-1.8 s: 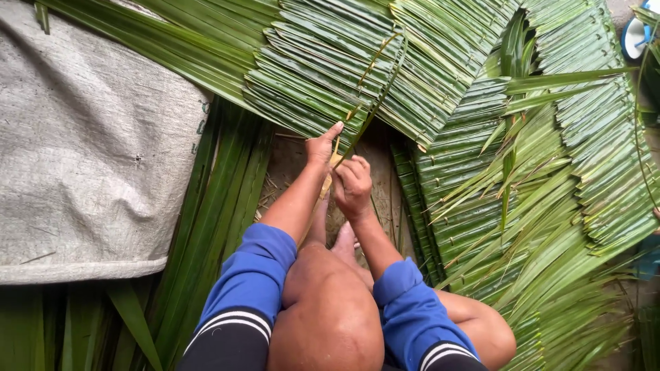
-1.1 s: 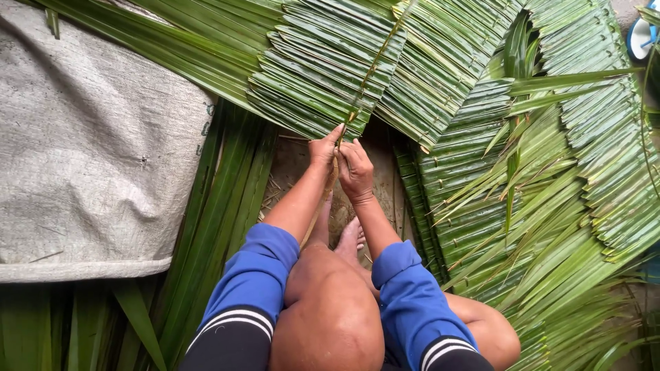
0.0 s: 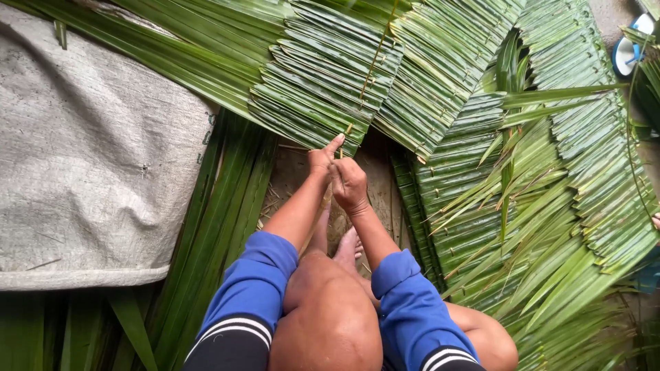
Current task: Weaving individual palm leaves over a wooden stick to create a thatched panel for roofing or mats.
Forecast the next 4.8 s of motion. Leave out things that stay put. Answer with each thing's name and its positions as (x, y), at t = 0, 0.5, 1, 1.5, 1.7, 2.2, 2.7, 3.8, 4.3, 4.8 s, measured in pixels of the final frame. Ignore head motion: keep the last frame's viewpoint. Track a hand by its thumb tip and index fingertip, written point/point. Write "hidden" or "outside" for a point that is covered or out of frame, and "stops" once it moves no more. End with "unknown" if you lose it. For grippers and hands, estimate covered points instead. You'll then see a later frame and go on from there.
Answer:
palm thatch panel: (309, 72) (312, 72) (311, 73) (302, 83) stops
flat wooden stick: (327, 198) (338, 170) (338, 172) (315, 203) (306, 220) stops
thin stitching strip: (371, 67) (323, 161) (315, 152) (404, 117) stops
bunch of long palm leaves: hidden hidden hidden hidden hidden (238, 222) (291, 230) (396, 203) (348, 228) (207, 214)
left hand: (342, 139)/(333, 152) (347, 134)/(335, 145) (347, 131)/(334, 136) (325, 144)/(310, 147) (283, 182)/(267, 160) (283, 190)/(283, 177) (322, 207)/(324, 200) (303, 190)/(303, 180) (352, 253)/(347, 200) (163, 226)/(147, 219)
right hand: (330, 165)/(327, 168) (331, 177)/(324, 184) (324, 184)/(318, 192) (328, 195)/(350, 174) (345, 203)/(348, 196) (341, 215)/(338, 211) (354, 196)/(360, 190) (465, 180)/(481, 182) (365, 224)/(358, 216) (314, 221)/(306, 205)

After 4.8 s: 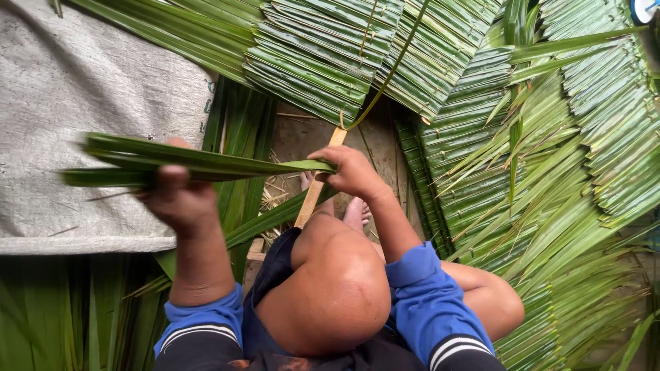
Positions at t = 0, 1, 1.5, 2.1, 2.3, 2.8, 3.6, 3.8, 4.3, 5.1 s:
bunch of long palm leaves: (211, 165) (351, 175) (358, 174) (350, 176) (349, 175) (346, 148) (349, 150) (348, 148) (343, 146) (343, 145)
left hand: (168, 167)/(153, 162) (281, 122)/(279, 133) (293, 141)/(286, 139) (297, 142)/(291, 144) (294, 138)/(288, 141) (268, 117)/(261, 127) (268, 119)/(262, 127) (268, 117)/(262, 125) (321, 141)/(315, 144) (327, 140)/(320, 143)
right hand: (318, 180)/(310, 163) (366, 181)/(370, 167) (371, 172)/(377, 166) (362, 170)/(366, 165) (360, 168)/(365, 164) (369, 152)/(366, 134) (339, 154)/(343, 141) (340, 153)/(343, 140) (338, 151)/(341, 138) (339, 142)/(345, 141)

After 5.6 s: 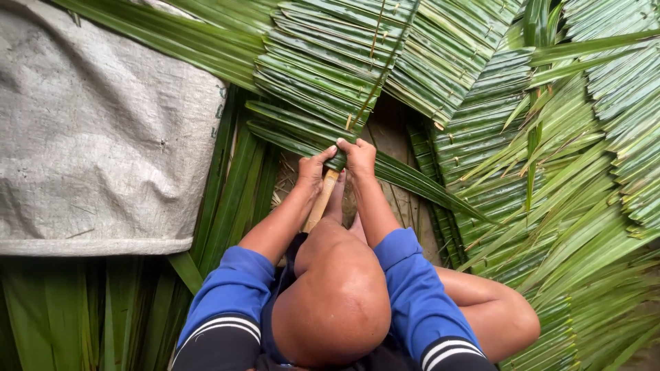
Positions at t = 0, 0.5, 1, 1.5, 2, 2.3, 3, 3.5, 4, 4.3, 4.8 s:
palm thatch panel: (318, 49) (318, 49) (318, 49) (318, 49) (318, 49) (318, 49) (318, 49) (308, 68) stops
thin stitching strip: (387, 67) (387, 67) (387, 67) (387, 67) (387, 67) (387, 67) (387, 67) (387, 67) (397, 70) (347, 9) (263, 130)
bunch of long palm leaves: (340, 150) (315, 141) (247, 102) (231, 129) (228, 160) (231, 127) (242, 113) (247, 103) stops
left hand: (336, 149)/(328, 154) (301, 130)/(300, 133) (305, 120)/(261, 111) (265, 125)/(254, 127) (261, 146)/(256, 152) (263, 121)/(261, 132) (329, 128)/(321, 133) (331, 126)/(320, 133) (331, 132)/(321, 139) (330, 128)/(321, 151) (332, 132)/(322, 137)
right hand: (342, 140)/(348, 139) (343, 143)/(350, 140) (345, 143)/(351, 139) (344, 143)/(349, 142) (350, 152)/(348, 148) (352, 145)/(348, 143) (364, 135)/(361, 138) (356, 132)/(358, 136) (377, 77)/(380, 67) (378, 59)/(377, 55) (368, 123)/(370, 123)

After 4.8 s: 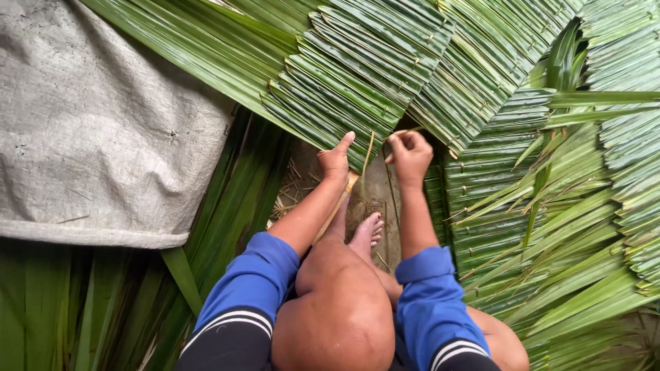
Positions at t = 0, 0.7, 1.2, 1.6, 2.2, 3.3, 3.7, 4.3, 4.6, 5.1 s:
palm thatch panel: (335, 72) (337, 72) (336, 74) (334, 66) (339, 58) (345, 48) (344, 54) stops
flat wooden stick: (339, 201) (343, 202) (343, 200) (347, 192) (346, 189) (342, 192) (338, 195) stops
thin stitching strip: (367, 160) (413, 260) (356, 274) (332, 242) (361, 169) (321, 181) (338, 146) (325, 207) (339, 211) (344, 155)
left hand: (349, 139)/(337, 143) (349, 140)/(337, 148) (347, 139)/(337, 145) (347, 138)/(336, 145) (345, 132)/(335, 139) (346, 102)/(339, 118) (345, 106)/(337, 118) (345, 110)/(337, 117) (348, 109)/(339, 117) (352, 109)/(341, 117)
right hand: (392, 137)/(394, 137) (373, 142)/(375, 144) (368, 142)/(368, 144) (365, 140)/(367, 144) (367, 137)/(369, 140) (369, 123)/(370, 112) (357, 165)/(365, 144) (359, 146)/(359, 143) (355, 139)/(357, 139) (356, 142)/(357, 141)

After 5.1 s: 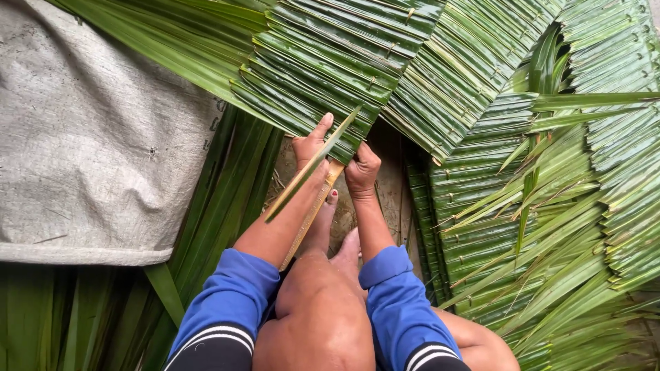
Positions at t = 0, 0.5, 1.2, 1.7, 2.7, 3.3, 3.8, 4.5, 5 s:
palm thatch panel: (315, 64) (317, 65) (318, 59) (323, 65) (322, 70) (321, 69) (328, 61) (332, 61) (334, 61)
flat wooden stick: (315, 208) (317, 209) (327, 192) (334, 190) (329, 198) (324, 204) (337, 187) (340, 184) (342, 179)
thin stitching strip: (307, 170) (296, 210) (380, 188) (401, 136) (386, 141) (386, 134) (393, 122) (395, 120) (394, 107)
left hand: (335, 114)/(325, 122) (334, 115)/(328, 126) (334, 121)/(323, 128) (338, 126)/(328, 134) (342, 125)/(330, 131) (342, 124)/(330, 128) (347, 111)/(337, 116) (351, 106)/(338, 112) (354, 107)/(342, 113)
right hand: (340, 147)/(341, 147) (337, 148)/(339, 147) (355, 144)/(353, 143) (347, 181)/(344, 181) (379, 105)/(380, 97) (371, 100)/(373, 95) (356, 131)/(359, 132) (357, 135)/(358, 133) (355, 143)/(361, 135)

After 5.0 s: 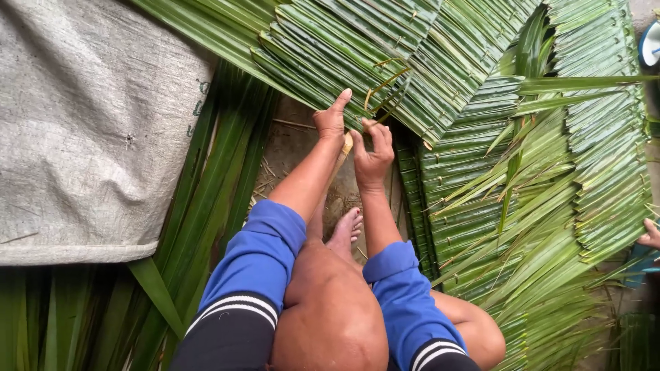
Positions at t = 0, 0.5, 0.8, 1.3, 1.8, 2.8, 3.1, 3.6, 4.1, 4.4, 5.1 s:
palm thatch panel: (328, 46) (327, 47) (329, 47) (328, 48) (326, 47) (329, 51) (327, 50) (328, 53) (328, 57) (331, 60) (324, 57)
flat wooden stick: (337, 167) (334, 169) (337, 171) (337, 171) (337, 171) (338, 173) (338, 172) (334, 183) (349, 152) (327, 193) (318, 195)
thin stitching strip: (392, 93) (396, 102) (387, 88) (408, 104) (407, 89) (409, 139) (385, 109) (347, 130) (344, 140) (399, 68) (399, 68)
left hand: (349, 94)/(336, 100) (360, 104)/(347, 110) (359, 107)/(346, 112) (362, 104)/(347, 112) (358, 105)/(345, 115) (358, 106)/(346, 115) (359, 104)/(347, 115) (358, 105)/(344, 114) (357, 104)/(344, 108) (343, 109)/(334, 121) (233, 169)/(216, 146)
right hand: (353, 129)/(359, 122) (351, 135)/(350, 136) (352, 129)/(357, 123) (352, 145)/(350, 145) (351, 136)/(349, 135) (348, 147)/(355, 132) (358, 132)/(350, 137) (346, 156)/(345, 178) (340, 164)/(336, 186) (335, 167)/(345, 166) (314, 197)/(315, 187)

